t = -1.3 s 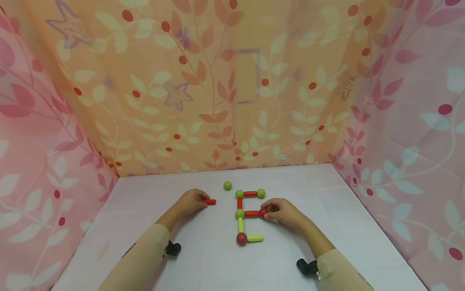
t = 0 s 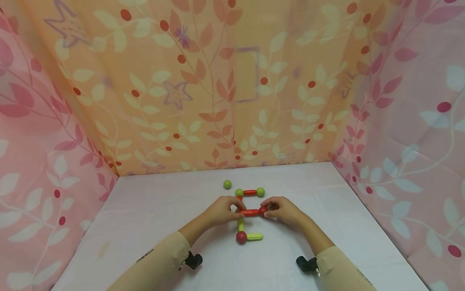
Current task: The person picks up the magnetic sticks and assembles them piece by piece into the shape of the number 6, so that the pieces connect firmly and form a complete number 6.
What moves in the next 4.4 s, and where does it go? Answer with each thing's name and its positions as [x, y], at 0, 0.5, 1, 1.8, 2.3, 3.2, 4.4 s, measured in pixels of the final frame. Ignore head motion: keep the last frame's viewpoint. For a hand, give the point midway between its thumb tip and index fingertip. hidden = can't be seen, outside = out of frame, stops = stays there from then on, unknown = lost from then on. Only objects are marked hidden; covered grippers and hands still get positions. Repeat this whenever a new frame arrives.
red magnetic stick: [247, 213] [257, 223] stops
left hand: [244, 215] [253, 226] [254, 227] [251, 224] [251, 213] stops
right hand: [262, 212] [262, 212] [262, 212] [262, 212] [262, 212] [262, 210] [254, 225]

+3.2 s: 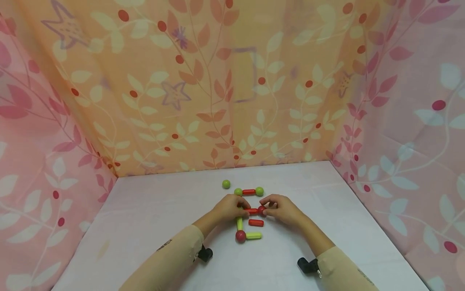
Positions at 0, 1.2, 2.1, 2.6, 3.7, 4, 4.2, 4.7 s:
red magnetic stick: [256, 222] [254, 223] [260, 220] [269, 219] [269, 223] stops
right hand: [261, 209] [253, 224] [258, 222] [266, 221] stops

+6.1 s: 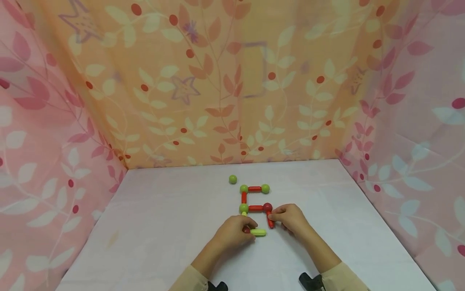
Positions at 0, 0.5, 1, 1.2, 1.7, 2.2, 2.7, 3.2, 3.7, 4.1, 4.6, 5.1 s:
green magnetic ball: [232, 179] [232, 179] [232, 179] [232, 179] [232, 179] [232, 179] [232, 180] [232, 176] [235, 175] [247, 184] [261, 201] [267, 212]
right hand: [270, 218] [269, 219] [268, 203] [256, 186] [235, 170] [233, 177] [231, 179] [229, 176] [233, 176] [246, 185] [261, 202] [267, 214]

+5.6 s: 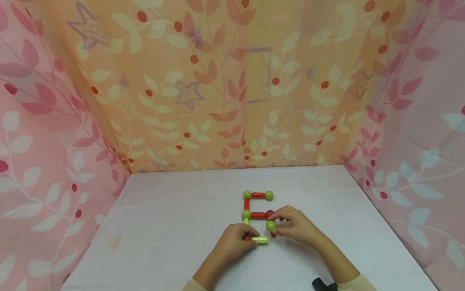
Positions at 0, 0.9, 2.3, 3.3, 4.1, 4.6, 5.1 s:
green magnetic ball: [271, 226] [273, 235] [271, 240] stops
right hand: [271, 227] [273, 236] [271, 230] [270, 236] stops

